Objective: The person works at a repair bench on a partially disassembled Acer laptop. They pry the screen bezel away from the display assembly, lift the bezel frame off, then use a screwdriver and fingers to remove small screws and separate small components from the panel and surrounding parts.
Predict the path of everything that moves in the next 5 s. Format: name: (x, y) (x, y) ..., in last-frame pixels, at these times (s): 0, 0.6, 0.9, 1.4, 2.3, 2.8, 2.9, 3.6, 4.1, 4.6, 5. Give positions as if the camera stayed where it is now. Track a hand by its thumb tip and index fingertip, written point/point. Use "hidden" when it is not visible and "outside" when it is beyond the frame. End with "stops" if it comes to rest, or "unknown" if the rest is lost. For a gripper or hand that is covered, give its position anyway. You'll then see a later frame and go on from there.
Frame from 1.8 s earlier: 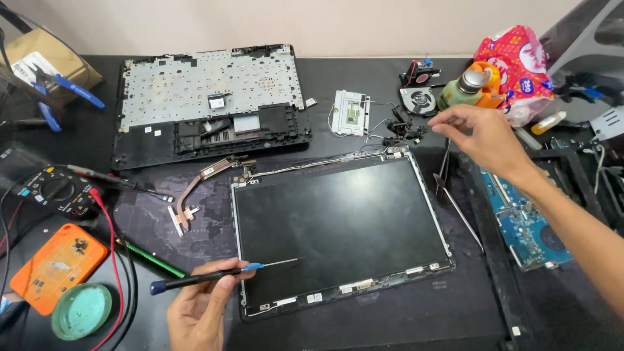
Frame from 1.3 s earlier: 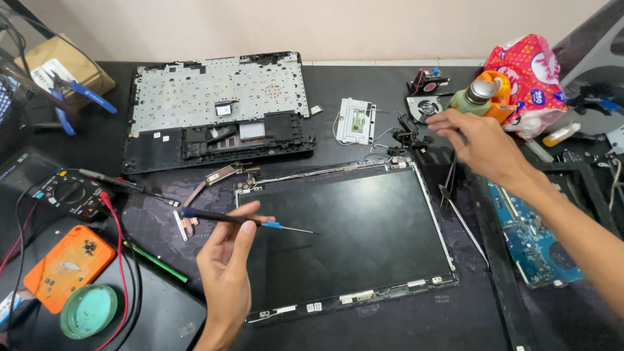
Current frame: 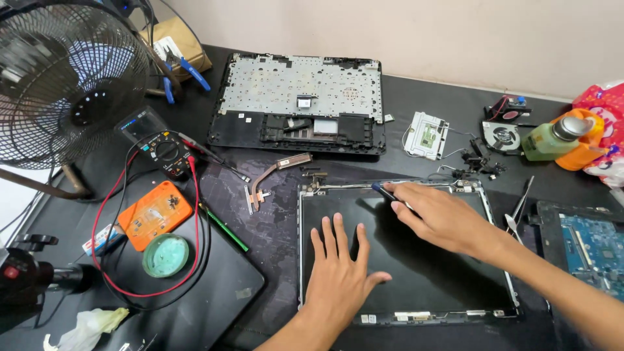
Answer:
blue and black precision screwdriver: (408, 206) (415, 217) (480, 181) (369, 175) (316, 177) (316, 177) (315, 177) (312, 183) (308, 183) (312, 178) (313, 187)
laptop display panel: (402, 253) (414, 270) (409, 272) stops
left hand: (389, 274)/(360, 225) (377, 287)/(357, 246) (369, 290)/(351, 252) (303, 189)/(313, 179) (295, 184)/(307, 174) (293, 183)/(306, 173) (294, 183)/(305, 175) (294, 186)/(302, 173) (309, 206)/(318, 191) (313, 203)/(315, 190) (323, 203)/(314, 198)
right hand: (395, 208)/(391, 191) (393, 216)/(391, 200) (462, 166)/(474, 179) (378, 174)/(403, 126) (320, 188)/(330, 156) (322, 187)/(332, 153) (322, 188)/(330, 155) (319, 195)/(328, 163) (308, 191)/(317, 176) (306, 189)/(320, 173) (310, 197)/(318, 178)

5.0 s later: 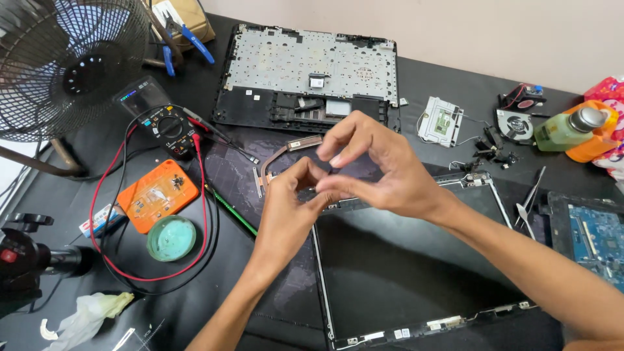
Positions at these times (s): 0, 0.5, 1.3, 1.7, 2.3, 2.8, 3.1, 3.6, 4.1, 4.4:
blue and black precision screwdriver: (331, 173) (324, 171) (326, 178) (329, 177) (323, 175) (368, 189) (395, 191) (390, 197) (379, 191) (347, 162)
left hand: (338, 189)/(329, 184) (340, 189)/(331, 177) (342, 196)/(324, 176) (331, 189)/(328, 175) (340, 185)/(343, 172) (376, 194)/(380, 184) (403, 195)/(407, 187) (398, 201)/(402, 193) (388, 197)/(392, 190) (363, 171)/(365, 158)
right hand: (331, 183)/(343, 163) (330, 174)/(338, 156) (332, 177)/(337, 158) (336, 173)/(342, 151) (396, 215)/(385, 202) (461, 234)/(446, 206) (471, 216)/(458, 212) (545, 154)/(545, 149) (535, 156)/(533, 140) (518, 159)/(520, 144)

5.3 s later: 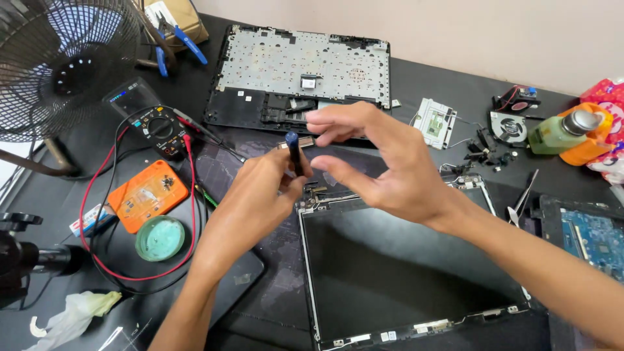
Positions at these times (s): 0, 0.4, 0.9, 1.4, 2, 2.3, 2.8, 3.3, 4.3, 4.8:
blue and black precision screwdriver: (297, 166) (302, 170) (304, 169) (308, 170) (302, 170) (308, 162) (302, 163) (302, 163) (371, 201) (374, 210)
left hand: (300, 175)/(300, 167) (305, 179)/(305, 170) (300, 180)/(305, 171) (306, 191)/(317, 186) (311, 188)/(314, 165) (319, 190)/(307, 173) (315, 190)/(308, 170) (303, 186)/(300, 179) (378, 208)/(384, 202) (380, 216)/(387, 211)
right hand: (320, 164)/(316, 118) (310, 167)/(307, 143) (310, 166)/(313, 141) (309, 170)/(320, 155) (300, 153)/(312, 145) (301, 173)/(312, 150) (300, 177)/(289, 166) (307, 167)/(290, 142) (474, 211)/(465, 204) (534, 152)/(531, 143)

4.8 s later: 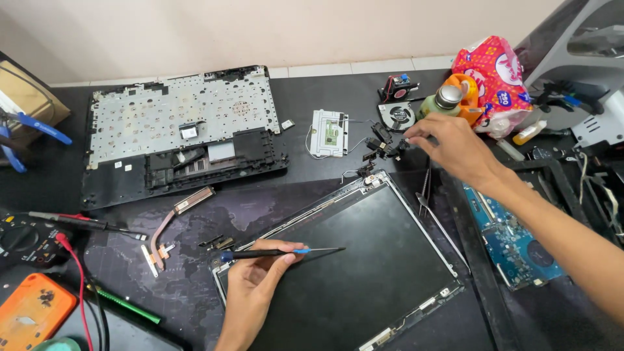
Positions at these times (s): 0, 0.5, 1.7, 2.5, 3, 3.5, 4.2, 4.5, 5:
blue and black precision screwdriver: (281, 253) (256, 249) (102, 324) (77, 331) (59, 340) (33, 338) (37, 330) (42, 337) (58, 340)
left hand: (289, 256)/(294, 248) (274, 251)/(279, 242) (206, 257)/(212, 240) (206, 251)/(210, 237) (212, 255)/(212, 244) (210, 252)/(219, 236) (213, 243)/(203, 232) (207, 238)/(196, 229) (221, 244)/(196, 228)
right hand: (414, 141)/(410, 133) (417, 137)/(411, 131) (198, 251)/(168, 210) (200, 242)/(188, 225) (191, 256)/(183, 241) (190, 243)/(190, 233) (185, 248)/(185, 230) (184, 256)/(178, 228) (188, 238)/(185, 220)

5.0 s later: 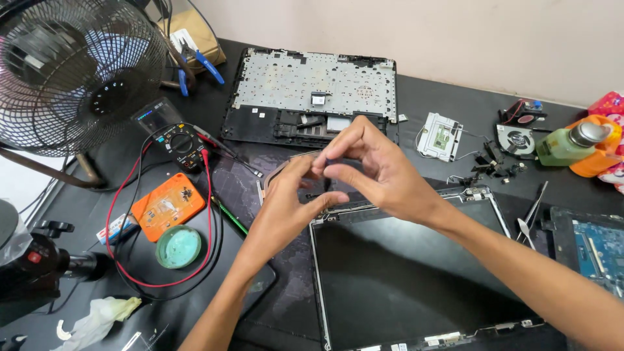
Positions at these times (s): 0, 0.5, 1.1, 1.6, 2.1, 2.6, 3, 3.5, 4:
blue and black precision screwdriver: (327, 180) (314, 165) (389, 193) (415, 222) (409, 203) (384, 179) (369, 193) stops
metal hinge with long bracket: (317, 275) (317, 275) (317, 275) (317, 275) (317, 275) (317, 275) (316, 272) (393, 254) (416, 208)
left hand: (341, 193)/(323, 173) (328, 178)/(330, 172) (365, 204)/(374, 194) (389, 232)/(397, 226) (383, 214)/(388, 203) (326, 191)/(322, 178) (298, 200)/(310, 190) (334, 189)/(332, 181) (367, 222)/(374, 197)
right hand: (333, 172)/(335, 157) (373, 161)/(366, 148) (449, 228)/(437, 221) (538, 164)/(536, 158) (477, 197)/(469, 183) (400, 186)/(401, 181) (398, 185)/(397, 175) (367, 213)/(354, 210) (385, 211)/(386, 206)

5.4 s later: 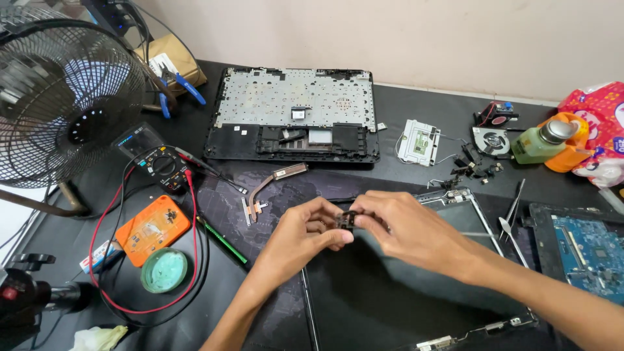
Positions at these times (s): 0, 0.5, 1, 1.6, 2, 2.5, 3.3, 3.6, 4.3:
blue and black precision screwdriver: (346, 200) (346, 200) (346, 200) (346, 200) (382, 178) (530, 149) (538, 145) (549, 145) (535, 134)
metal hinge with long bracket: (419, 229) (406, 160) (340, 170) (304, 172) stops
copper heat pipe with heatsink: (266, 182) (265, 180) (256, 195) (257, 203) stops
left hand: (348, 234)/(341, 220) (278, 232)/(269, 193) (267, 236)/(246, 232) (268, 240)/(248, 235) (323, 259)/(300, 208) (310, 278)/(291, 217) (416, 253)/(410, 219) (453, 186)/(449, 175) (483, 160)/(485, 148)
right hand: (356, 221)/(354, 216) (350, 167)/(341, 154) (287, 166)/(282, 158) (318, 185)/(310, 182) (361, 178)/(350, 160) (529, 143)/(548, 127) (503, 149)/(544, 116) (501, 153)/(538, 121) (489, 153)/(531, 122)

